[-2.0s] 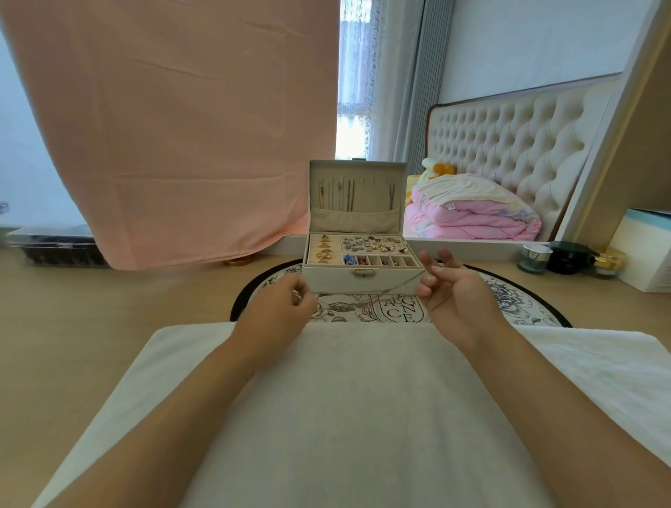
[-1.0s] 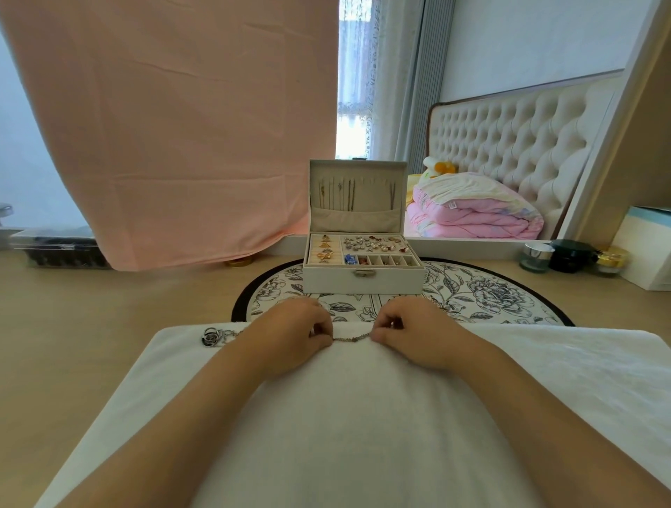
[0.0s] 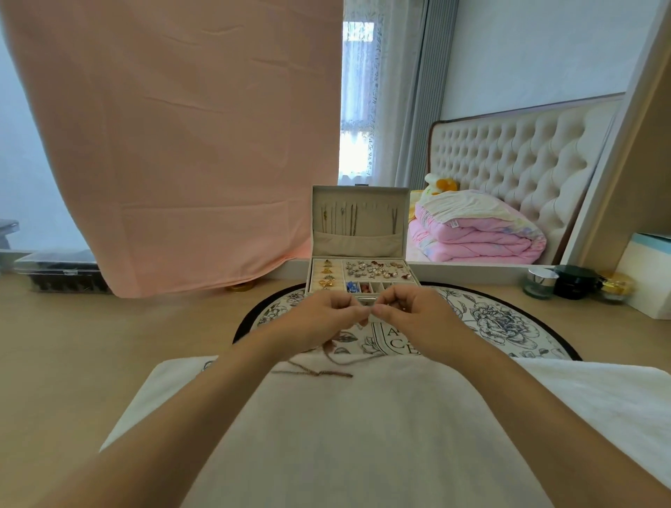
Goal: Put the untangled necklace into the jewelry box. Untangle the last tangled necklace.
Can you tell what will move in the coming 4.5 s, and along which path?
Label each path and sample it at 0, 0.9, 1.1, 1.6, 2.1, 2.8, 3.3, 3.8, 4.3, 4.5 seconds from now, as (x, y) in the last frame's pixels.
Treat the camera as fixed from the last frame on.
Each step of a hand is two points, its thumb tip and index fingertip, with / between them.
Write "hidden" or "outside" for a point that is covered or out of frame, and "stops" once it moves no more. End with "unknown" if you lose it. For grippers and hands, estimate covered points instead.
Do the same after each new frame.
thin chain necklace: (341, 356) (365, 233) (367, 238) (365, 237) (366, 220) stops
tangled necklace with rose and gold pendants: (299, 370) (299, 370) (299, 370) (299, 370) (299, 370) (299, 370) (299, 370) (299, 370) (273, 365) (289, 357)
left hand: (371, 308)/(368, 323) (364, 188)/(360, 200) (361, 191)/(355, 204) (364, 207)/(355, 220) (357, 215)/(360, 223) (354, 242)/(356, 234) (352, 241)/(357, 232) (331, 252)/(334, 245) (265, 366)/(263, 360) (272, 357)/(275, 358)
right hand: (371, 306)/(373, 313) (372, 189)/(378, 191) (370, 190)/(375, 196) (367, 210)/(377, 221) (361, 242)/(364, 246) (366, 198)/(367, 204) (359, 233)/(358, 231) (338, 248)/(332, 248) (283, 373)/(285, 366) (306, 354)/(307, 361)

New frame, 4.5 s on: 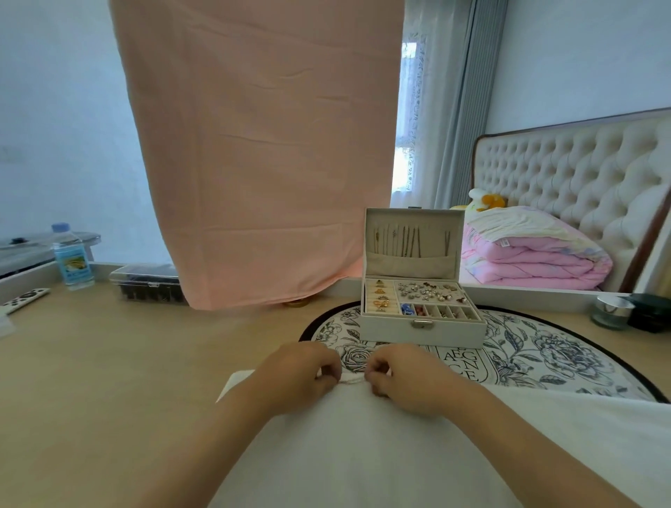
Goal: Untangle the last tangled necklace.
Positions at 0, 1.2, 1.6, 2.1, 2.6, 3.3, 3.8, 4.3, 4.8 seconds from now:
tangled necklace with rose and gold pendants: (352, 377) (424, 379) (439, 358) (410, 390) (445, 380) (396, 377) (396, 367) (420, 376) (418, 377)
left hand: (335, 375)/(337, 376) (397, 353)/(401, 364) (384, 335)/(387, 354) (369, 369)/(346, 390) (421, 380)/(418, 383) (390, 356)/(395, 366) (390, 335)/(392, 352) (371, 356)/(368, 353) (402, 357)/(410, 358)
right hand: (368, 375)/(368, 382) (422, 363)/(420, 360) (462, 328)/(448, 330) (453, 341)/(449, 353) (462, 328)/(454, 331) (416, 381)/(417, 377) (439, 332)/(435, 340) (424, 343)/(426, 350) (413, 332)/(412, 332)

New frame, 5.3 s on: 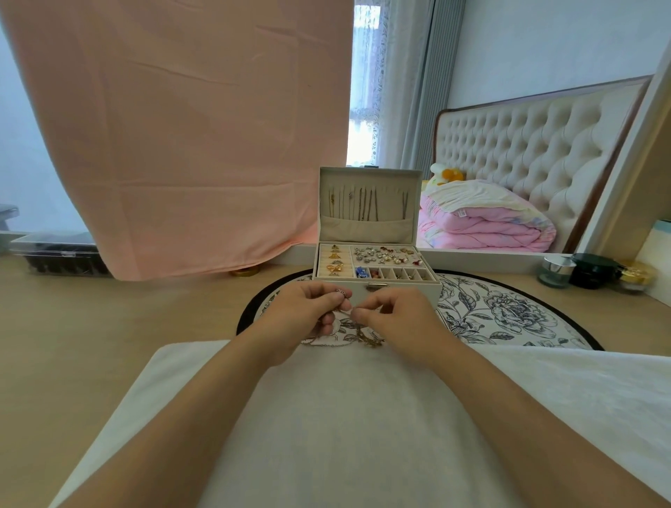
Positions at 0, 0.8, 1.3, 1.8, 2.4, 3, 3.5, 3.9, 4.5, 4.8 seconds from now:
tangled necklace with rose and gold pendants: (362, 336) (354, 334) (369, 335) (374, 336) (382, 320) (377, 341) (368, 288) (378, 332) (398, 379) (398, 363)
left hand: (341, 297)/(352, 295) (343, 303)/(351, 299) (326, 307)/(327, 314) (293, 322)/(310, 312) (362, 315)/(374, 313) (379, 315)/(387, 312) (335, 278)/(336, 291) (354, 296)/(356, 305) (371, 361)/(385, 353) (354, 322)/(365, 330)
right hand: (351, 311)/(354, 315) (357, 305)/(351, 309) (398, 295)/(389, 301) (403, 277)/(394, 295) (415, 267)/(401, 283) (380, 284)/(393, 298) (390, 310)/(393, 305) (403, 271)/(392, 305) (414, 354)/(438, 384) (399, 354)/(432, 365)

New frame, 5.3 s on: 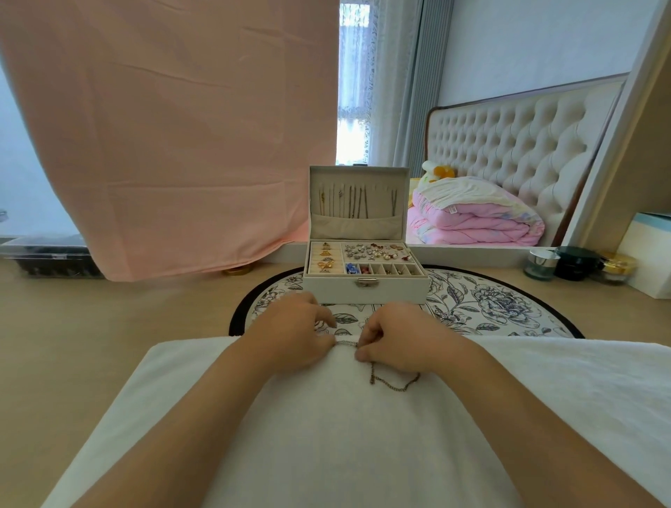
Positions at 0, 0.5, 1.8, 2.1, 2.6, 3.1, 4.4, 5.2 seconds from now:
tangled necklace with rose and gold pendants: (377, 364) (378, 343) (349, 349) (352, 336) (366, 321) (363, 321) (356, 334) (357, 334)
left hand: (335, 331)/(338, 328) (351, 340)/(354, 336) (348, 334)/(339, 332) (352, 329)/(347, 341) (366, 316)/(372, 301) (348, 315)/(355, 308) (361, 309)/(363, 308) (359, 311)/(361, 305)
right hand: (353, 356)/(361, 354) (388, 287)/(379, 296) (361, 337)/(357, 334) (356, 342)/(347, 322) (365, 296)/(361, 301) (370, 300)/(370, 305) (368, 313)/(365, 322) (369, 304)/(367, 321)

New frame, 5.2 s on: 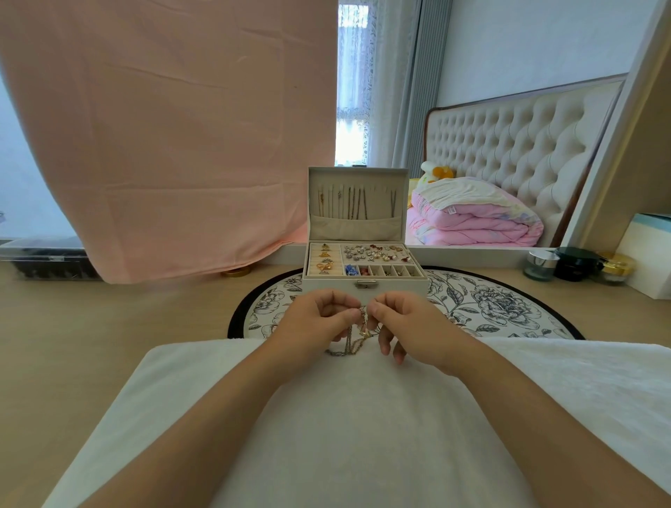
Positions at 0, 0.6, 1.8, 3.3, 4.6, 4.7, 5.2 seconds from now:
left hand: (358, 314)/(360, 307) (362, 319)/(360, 307) (365, 309)/(366, 307) (354, 312)/(357, 316) (357, 315)/(362, 304) (362, 321)/(363, 310) (356, 299)/(368, 317)
right hand: (368, 306)/(367, 323) (365, 317)/(363, 326) (365, 309)/(364, 317) (358, 328)/(362, 320) (365, 320)/(367, 325) (367, 321)/(369, 326) (362, 306)/(363, 319)

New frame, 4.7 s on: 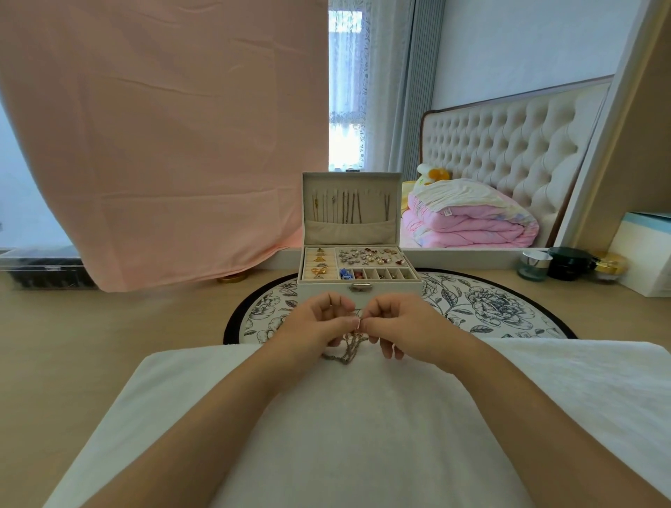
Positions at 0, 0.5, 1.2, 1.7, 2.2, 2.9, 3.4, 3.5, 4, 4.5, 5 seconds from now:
tangled necklace with rose and gold pendants: (348, 345) (347, 341) (352, 323) (353, 318) (366, 314) (355, 321) (356, 318) (358, 313) (351, 322) (334, 338) (353, 327)
left hand: (355, 324)/(356, 314) (349, 303)/(361, 320) (349, 305)/(363, 310) (340, 300)/(357, 307) (361, 319)/(359, 309) (345, 321)/(350, 310) (352, 315)/(360, 311) stops
right hand: (360, 325)/(362, 330) (355, 310)/(355, 323) (360, 306)/(362, 310) (344, 330)/(350, 311) (373, 292)/(367, 288) (372, 317)/(369, 320) (353, 320)/(355, 321) (356, 316)/(358, 318) (371, 313)/(356, 316) (351, 310)/(351, 312) (359, 309)/(359, 317)

